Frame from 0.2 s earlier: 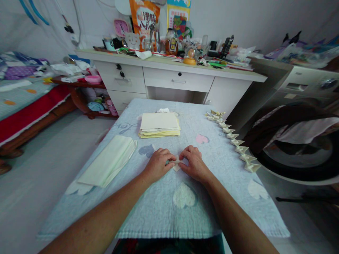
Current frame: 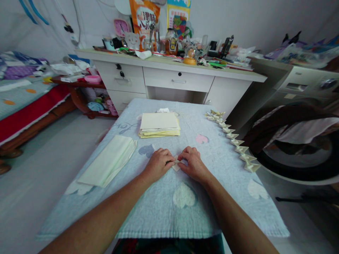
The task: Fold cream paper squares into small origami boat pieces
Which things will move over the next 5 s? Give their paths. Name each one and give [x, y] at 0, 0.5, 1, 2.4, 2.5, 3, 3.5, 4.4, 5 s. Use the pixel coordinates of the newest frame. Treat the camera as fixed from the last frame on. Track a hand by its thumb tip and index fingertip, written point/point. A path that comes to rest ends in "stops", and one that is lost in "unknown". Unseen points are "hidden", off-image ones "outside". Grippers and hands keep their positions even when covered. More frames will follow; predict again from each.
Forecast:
left hand: [175, 163]/[176, 164] [175, 163]/[177, 165] [175, 164]/[176, 165] [172, 160]/[170, 162] [172, 160]/[169, 162] [167, 153]/[169, 157] [176, 161]/[179, 161] stops
right hand: [179, 164]/[178, 161] [178, 163]/[174, 160] [179, 165]/[179, 159] [180, 159]/[182, 162] [180, 159]/[182, 162] [180, 159]/[183, 162] [179, 159]/[183, 162] [183, 161]/[182, 147] [176, 160]/[183, 144]

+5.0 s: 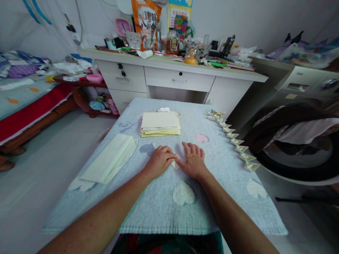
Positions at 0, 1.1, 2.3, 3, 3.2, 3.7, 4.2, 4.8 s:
left hand: [174, 158]/[178, 158] [174, 162]/[178, 155] [175, 158]/[175, 154] [169, 161]/[174, 159] [169, 163]/[174, 160] [170, 161]/[174, 163] [171, 165]/[173, 164] [173, 165]/[175, 166]
right hand: [177, 159]/[183, 143] [178, 162]/[180, 159] [176, 162]/[176, 162] [184, 159]/[180, 159] [186, 160]/[179, 159] [184, 162]/[178, 161] [182, 165]/[179, 165] [179, 165]/[178, 166]

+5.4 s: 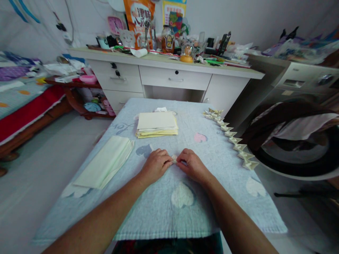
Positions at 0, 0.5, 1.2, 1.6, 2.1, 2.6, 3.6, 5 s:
left hand: [173, 162]/[173, 164] [170, 161]/[169, 163] [169, 161]/[168, 163] [169, 161]/[168, 163] [169, 161]/[168, 163] [167, 160]/[166, 162] [165, 162]/[167, 164] [164, 159]/[164, 161]

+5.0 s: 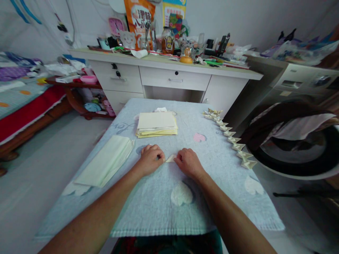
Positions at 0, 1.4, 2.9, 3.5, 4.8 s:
left hand: [164, 158]/[164, 160] [172, 160]/[168, 158] [170, 159]/[169, 158] [169, 159]/[169, 158] [171, 159]/[176, 160]
right hand: [176, 158]/[179, 161] [174, 159]/[178, 155] [179, 159]/[180, 154] [183, 159]/[180, 154] [181, 161]/[180, 162]

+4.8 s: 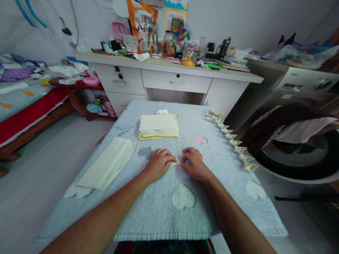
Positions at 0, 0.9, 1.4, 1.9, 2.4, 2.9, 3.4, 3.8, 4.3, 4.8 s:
left hand: [172, 162]/[177, 162] [173, 162]/[177, 163] [173, 162]/[177, 162] [174, 162]/[178, 162] [169, 164]/[167, 161] [169, 163]/[167, 163] [171, 165]/[170, 161] [172, 162]/[171, 160] [173, 160]/[171, 163] [174, 163]/[173, 163]
right hand: [183, 164]/[182, 164] [183, 161]/[181, 164] [183, 162]/[182, 155] [180, 161]/[181, 153] [177, 161]/[181, 151] [178, 162]/[181, 151] [176, 164]/[177, 158] [176, 161]/[176, 161] [173, 160]/[176, 165] [176, 160]/[176, 162]

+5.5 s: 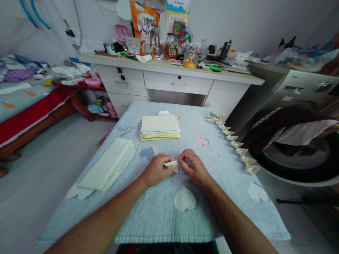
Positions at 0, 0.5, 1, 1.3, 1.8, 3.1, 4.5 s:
small folded cream paper: [172, 166] [171, 165] [172, 161] [172, 161] [172, 161] [178, 160] [174, 162]
left hand: [175, 166]/[175, 169] [174, 166]/[175, 168] [173, 162]/[173, 159] [173, 162]/[172, 159] [174, 163]/[174, 163] [175, 165]/[175, 162] [173, 161]/[174, 156]
right hand: [180, 161]/[180, 165] [185, 157]/[184, 161] [183, 160]/[180, 152] [174, 164]/[176, 167] [175, 163]/[178, 168] [176, 165]/[178, 165] [180, 163]/[174, 158]

